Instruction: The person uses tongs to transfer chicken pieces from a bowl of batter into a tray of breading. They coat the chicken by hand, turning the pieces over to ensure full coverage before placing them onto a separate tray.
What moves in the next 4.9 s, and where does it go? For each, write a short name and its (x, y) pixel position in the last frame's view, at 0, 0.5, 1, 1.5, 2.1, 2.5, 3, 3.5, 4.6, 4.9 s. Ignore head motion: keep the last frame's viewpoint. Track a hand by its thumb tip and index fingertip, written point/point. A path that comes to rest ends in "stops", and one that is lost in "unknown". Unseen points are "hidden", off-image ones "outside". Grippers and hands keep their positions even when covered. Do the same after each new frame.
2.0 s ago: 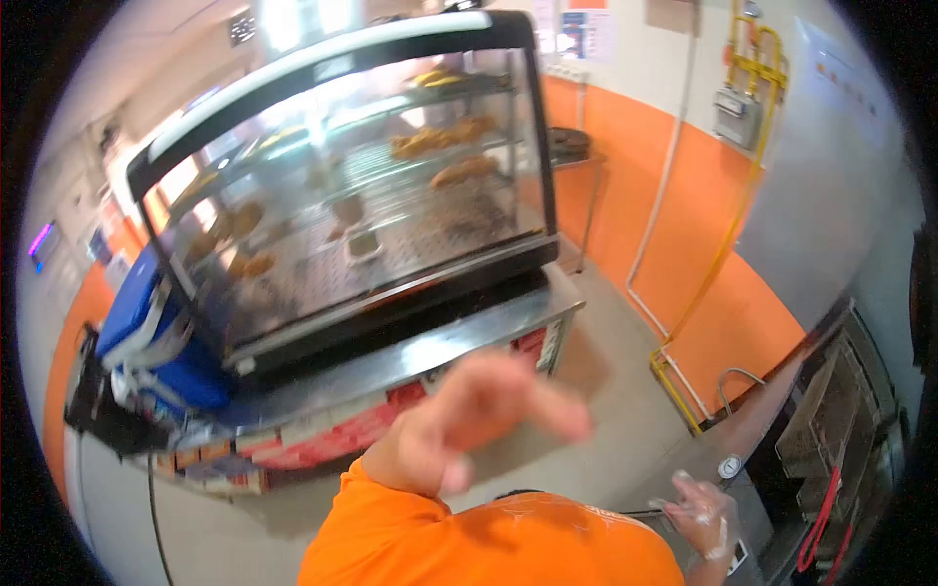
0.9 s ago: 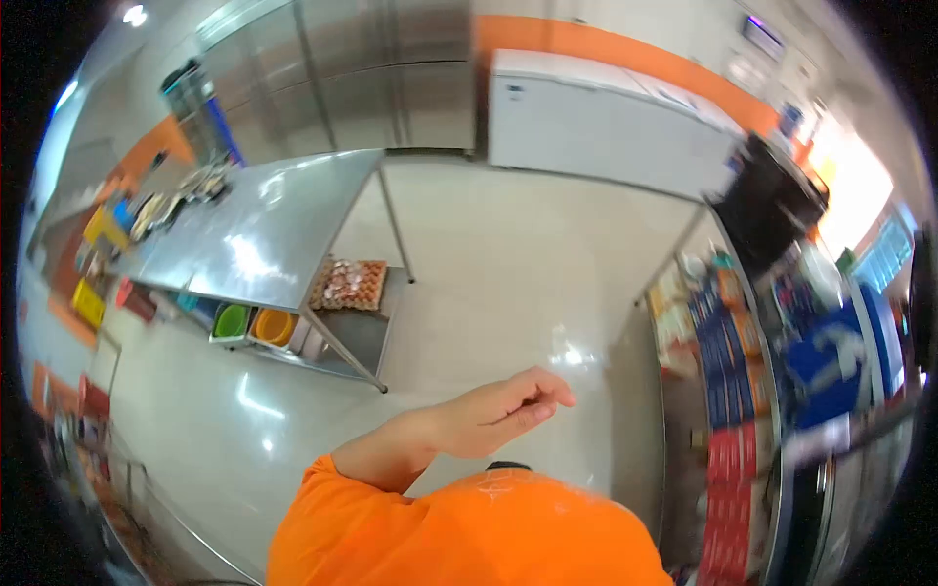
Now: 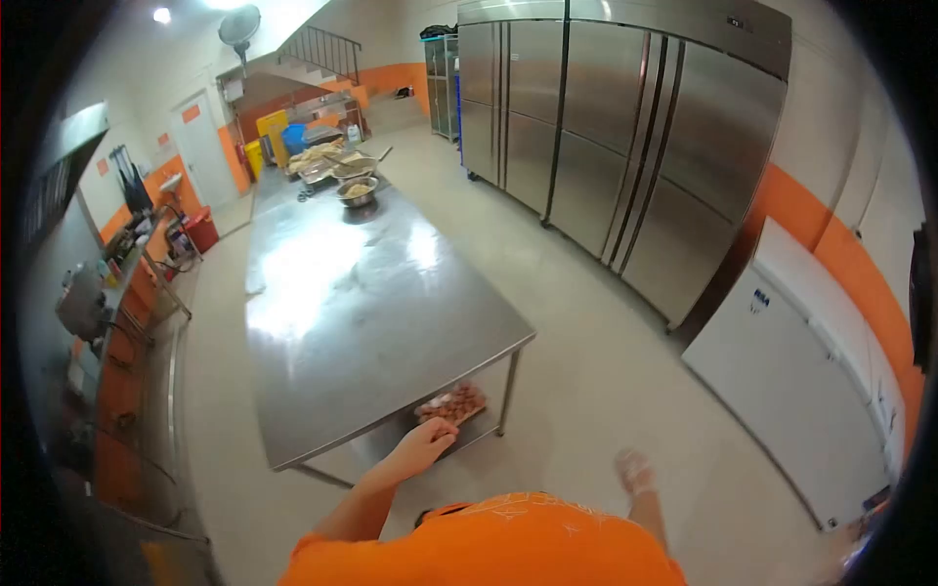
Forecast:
metal tongs: hidden hidden (338, 161) (338, 161) (338, 161) (338, 161) (338, 161) (338, 161) (364, 129) (364, 129)
left hand: (452, 438)/(455, 434) (657, 304)/(656, 306) (549, 235)/(546, 240) (512, 162)/(510, 166) (433, 182)/(432, 187) (400, 175)/(400, 178) (415, 184)/(416, 188) (446, 197)/(447, 201) (445, 218)/(448, 223) (453, 221)/(455, 226)
right hand: (617, 465)/(626, 452) (686, 424)/(689, 427) (601, 203)/(601, 208) (559, 178)/(561, 183) (414, 140)/(410, 140) (366, 158)/(354, 158) (335, 166)/(327, 170) (348, 161)/(338, 164) (362, 125)/(359, 127) (360, 124)/(356, 126)

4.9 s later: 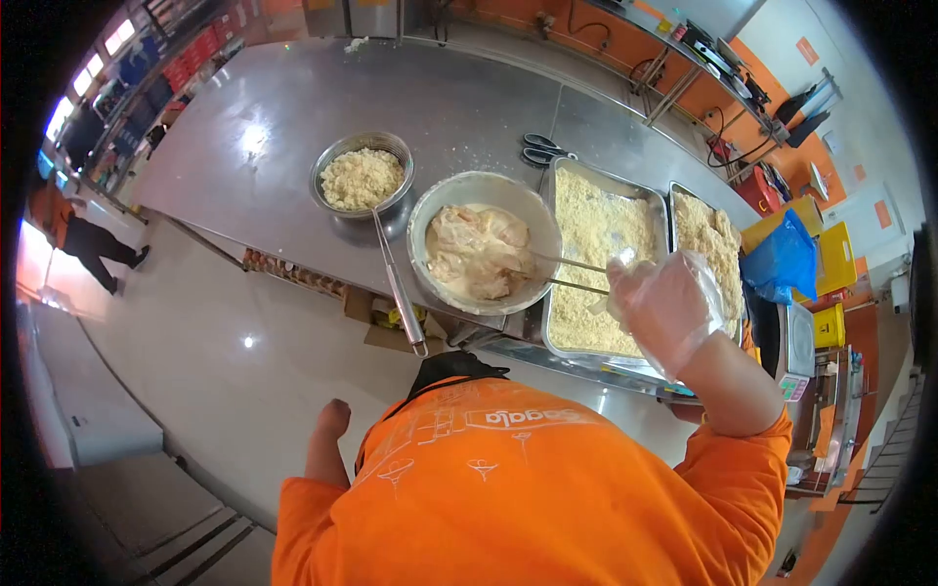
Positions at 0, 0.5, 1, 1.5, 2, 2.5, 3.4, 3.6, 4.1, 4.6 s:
metal tongs: (575, 275) (568, 254) (580, 246) (566, 280) (589, 249) (568, 274) (545, 257) (553, 244) (567, 228) (557, 241)
chicken piece: hidden (498, 220) (510, 220) (489, 250) (509, 227) (497, 249) (477, 223) (479, 218) (492, 212) (479, 212)
left hand: (344, 412)/(339, 409) (342, 417)/(338, 414) (343, 407)/(339, 404) (346, 417)/(343, 413) (341, 410)/(339, 408) (340, 413)/(336, 411) (343, 429)/(342, 429) (347, 424)/(344, 420) (347, 416)/(344, 414) (347, 428)/(345, 426)
right hand: (640, 295)/(634, 270) (617, 280)/(604, 263) (636, 285)/(633, 262) (622, 305)/(629, 290) (647, 283)/(648, 285) (657, 291)/(640, 260) (603, 298)/(585, 281) (608, 298)/(607, 302) (620, 278)/(620, 263) (612, 282)/(609, 277)

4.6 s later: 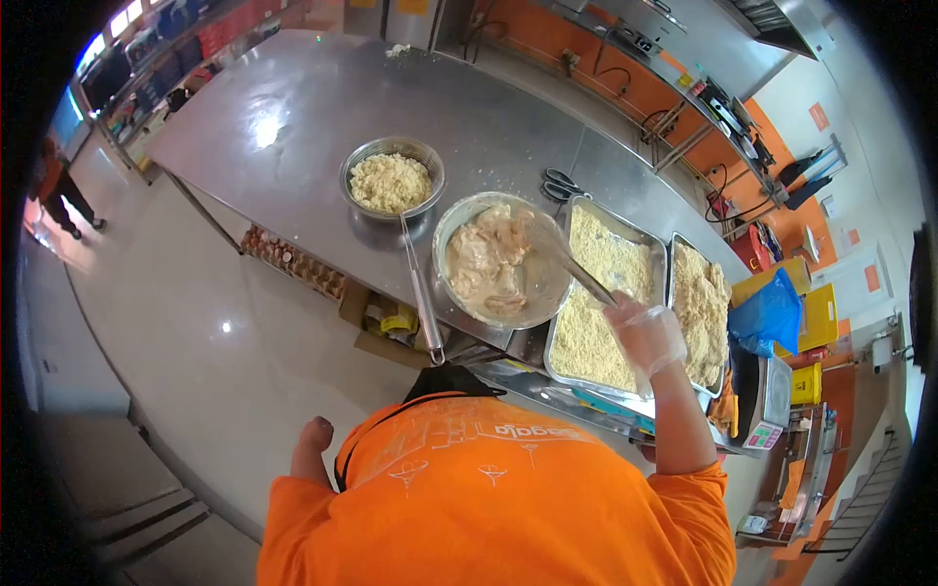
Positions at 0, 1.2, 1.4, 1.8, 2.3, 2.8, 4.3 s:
metal tongs: (577, 272) (636, 245) (651, 248) (693, 274) (677, 370) (594, 312) (583, 251)
chicken piece: (509, 234) (569, 178) (589, 182) (640, 204) (603, 303) stops
left hand: (328, 428)/(325, 426) (331, 406)/(329, 406) (332, 406)/(329, 405) (341, 399)/(335, 397) (352, 390)/(348, 386) (351, 377)/(349, 375) (406, 465)/(399, 464)
right hand: (620, 316)/(618, 312) (655, 320)/(653, 320) (667, 319)/(664, 318) (705, 346)/(700, 340) (683, 425)/(681, 420) (658, 347)/(654, 320) (587, 375)/(569, 359)

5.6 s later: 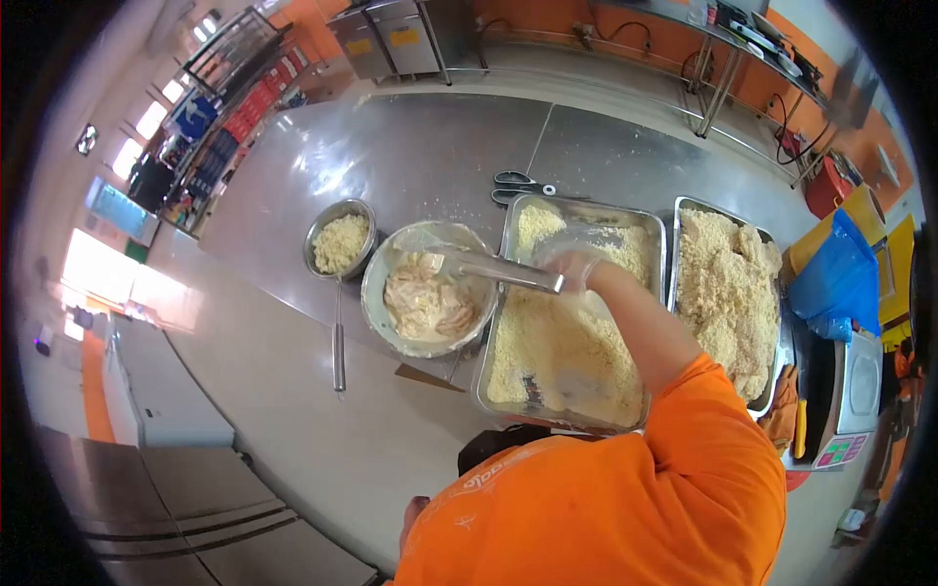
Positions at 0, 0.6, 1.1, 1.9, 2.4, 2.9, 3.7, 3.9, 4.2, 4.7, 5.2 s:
left hand: (433, 504)/(428, 504) (430, 493)/(430, 491) (416, 480)/(415, 482) (391, 456)/(389, 457) (396, 456)/(395, 454) (395, 471)/(393, 470) (394, 479)/(395, 479) (394, 467)/(393, 466) stops
right hand: (551, 273)/(541, 266) (559, 301)/(544, 277) (560, 319)/(543, 323) (586, 325)/(587, 304) (529, 344)/(524, 336) (548, 326)/(540, 304) (554, 320)/(525, 317) (536, 325)/(506, 324) (586, 315)/(558, 311) (593, 360)/(580, 334) (557, 397)/(559, 372)

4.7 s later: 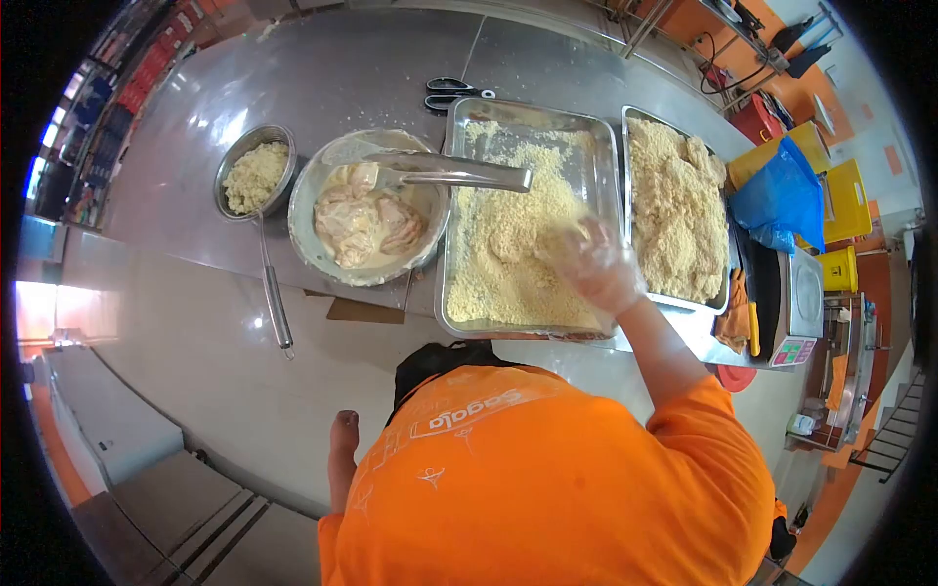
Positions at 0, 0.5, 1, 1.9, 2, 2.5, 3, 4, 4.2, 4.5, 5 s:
left hand: (354, 416)/(353, 417) (351, 421)/(352, 423) (361, 431)/(358, 429) (367, 432)/(365, 433) (368, 437)/(365, 437) (359, 439)/(358, 440) (364, 437)/(361, 438) (366, 430)/(363, 433) (365, 436)/(366, 439) (365, 420)/(364, 423) (364, 426)/(364, 430)
right hand: (563, 263)/(547, 237) (533, 306)/(529, 279) (508, 257)/(479, 263) (519, 227)/(503, 203) (525, 217)/(520, 196) (554, 171)/(546, 158) (522, 214)/(527, 193) (480, 199)/(477, 174) (519, 195)/(522, 164) (524, 198)/(527, 165) (511, 216)/(506, 197)

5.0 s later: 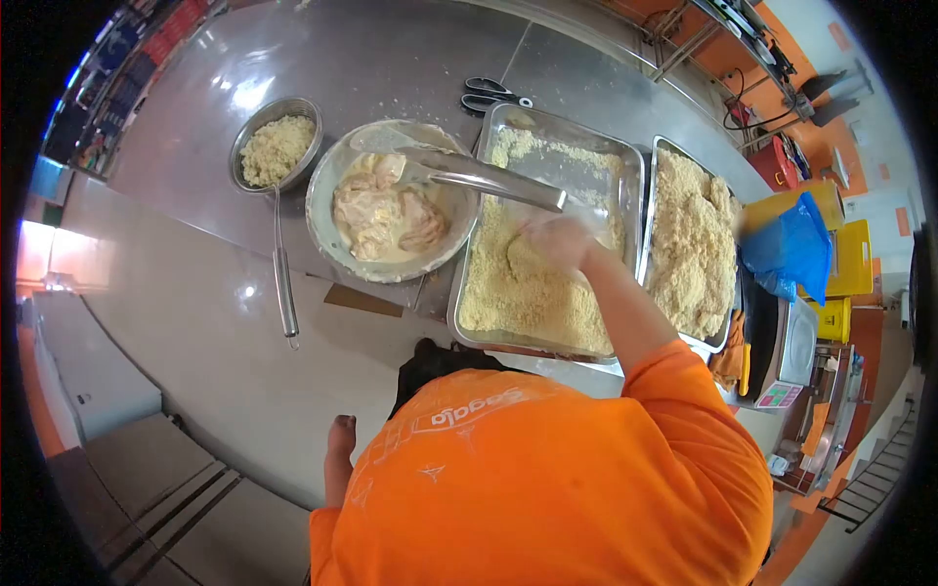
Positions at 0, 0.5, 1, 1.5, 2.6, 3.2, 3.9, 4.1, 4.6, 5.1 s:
chicken piece: (531, 252) (550, 274) (540, 260) (532, 251) hidden hidden (538, 228) (552, 221) (552, 221) hidden
left hand: (351, 417)/(350, 420) (353, 405)/(349, 407) (341, 403)/(342, 406) (351, 413)/(349, 417) (345, 396)/(342, 401) (340, 394)/(335, 397) (346, 404)/(342, 407) (344, 409)/(340, 414) (346, 406)/(339, 416) (344, 424)/(342, 433)
right hand: (536, 232)/(533, 211) (547, 302)/(548, 269) (568, 213)/(565, 184) (524, 208)/(530, 181) (563, 205)/(577, 180) (563, 286)/(566, 264) (576, 252)/(560, 225) (555, 314)/(545, 281) (484, 292)/(471, 269) (578, 176)/(576, 180)

